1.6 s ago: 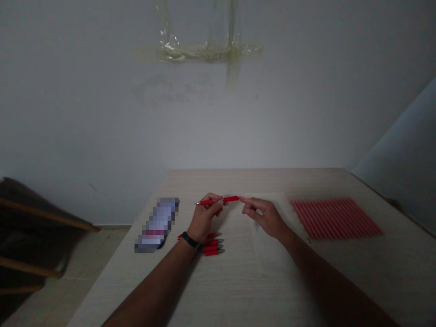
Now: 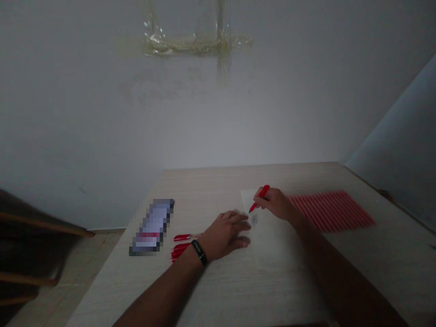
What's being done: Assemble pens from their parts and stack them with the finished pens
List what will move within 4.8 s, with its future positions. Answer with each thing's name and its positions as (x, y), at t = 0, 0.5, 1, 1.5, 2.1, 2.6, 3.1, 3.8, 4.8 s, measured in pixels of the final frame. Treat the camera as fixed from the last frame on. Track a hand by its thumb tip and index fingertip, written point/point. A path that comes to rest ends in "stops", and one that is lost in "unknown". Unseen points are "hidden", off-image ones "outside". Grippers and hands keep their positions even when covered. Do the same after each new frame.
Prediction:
red retractable pen: (260, 198) (266, 195) (260, 189) (237, 202) (221, 196) (216, 195) (217, 195) (218, 196) (227, 200)
left hand: (250, 248)/(254, 230) (249, 248)/(253, 231) (245, 232)/(249, 221) (233, 207)/(238, 213) (217, 197)/(223, 195) (212, 195)/(218, 194) (213, 195)/(219, 194) (215, 196)/(220, 195) (221, 201)/(226, 198)
right hand: (256, 198)/(257, 203) (261, 194)/(264, 201) (258, 189)/(258, 190) (240, 204)/(242, 204) (244, 202)/(243, 195) (244, 204)/(238, 195) (245, 203)/(240, 197) (245, 203)/(241, 199) (243, 203)/(243, 201)

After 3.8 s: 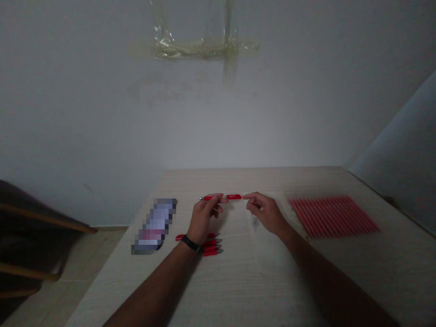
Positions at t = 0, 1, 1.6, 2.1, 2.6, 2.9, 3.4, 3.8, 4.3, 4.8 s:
red retractable pen: (221, 197) (230, 201) (242, 206) (228, 204) (233, 204) (272, 179) (297, 187) (293, 187) stops
left hand: (218, 196)/(223, 196) (224, 201)/(229, 199) (242, 221)/(240, 219) (236, 213)/(235, 211) (236, 213)/(236, 207) (235, 212)/(236, 205) (237, 213)/(238, 207) stops
right hand: (248, 205)/(244, 200) (246, 205)/(246, 203) (246, 204)/(247, 204) (238, 217)/(238, 215) (242, 214)/(242, 213) (277, 190)/(278, 191) (301, 192)/(301, 194) (297, 191)/(299, 194) stops

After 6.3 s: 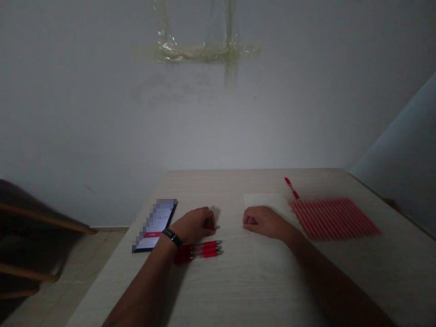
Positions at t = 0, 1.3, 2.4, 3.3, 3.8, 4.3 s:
pen barrel with red grip: (211, 223) (233, 216) (234, 216) stops
left hand: (211, 231)/(211, 227) (232, 219)/(231, 219) stops
right hand: (247, 227)/(246, 226) (243, 216)/(244, 219) (241, 215)/(242, 219) (243, 214)/(242, 217) (242, 215)/(241, 218) (244, 220)/(241, 216)

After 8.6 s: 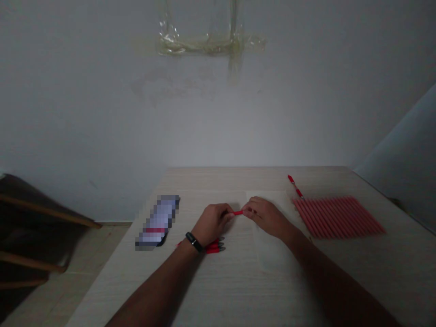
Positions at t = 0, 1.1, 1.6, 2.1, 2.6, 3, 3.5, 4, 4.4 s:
pen barrel with red grip: (236, 213) (235, 213) (234, 213) (232, 212) (232, 212) (233, 213) (233, 214) (227, 210) (229, 211)
left hand: (234, 215)/(233, 219) (234, 215)/(233, 218) (233, 214)/(232, 217) (230, 213)/(229, 216) (230, 214)/(230, 217) (231, 215)/(230, 218) (230, 216)/(230, 218) (226, 212)/(226, 214) (226, 213)/(225, 215)
right hand: (244, 212)/(245, 216) (245, 216)/(245, 213) (250, 212)/(248, 209) (252, 214)/(247, 214) (250, 215)/(246, 213) (251, 218)/(247, 208) (246, 216)/(244, 212) (249, 211)/(248, 212) (243, 216)/(243, 216)

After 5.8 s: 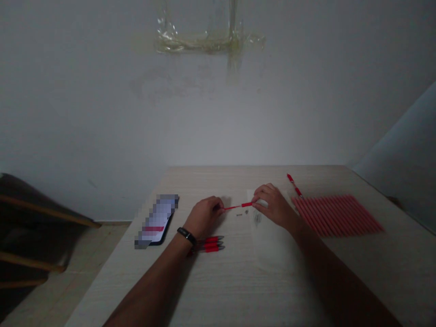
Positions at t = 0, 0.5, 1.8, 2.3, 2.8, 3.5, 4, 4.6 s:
pen barrel with red grip: (246, 204) (239, 208) (229, 215) (229, 215) (229, 215) (230, 218) stops
thin red ink refill: (231, 208) (229, 206) (239, 211) (245, 205) (238, 208) (239, 211) stops
left hand: (223, 210)/(223, 212) (222, 208)/(221, 209) (231, 215)/(229, 215) (227, 213)/(227, 209) (227, 210)/(231, 211) (231, 214)/(235, 207) (236, 226)/(238, 217) (232, 224)/(235, 224)
right hand: (253, 205)/(253, 205) (245, 210)/(246, 209) (251, 212)/(249, 205) (254, 204)/(255, 206) (247, 208)/(248, 209) (248, 207)/(248, 208) (243, 221)/(243, 220) (243, 228)/(243, 226)

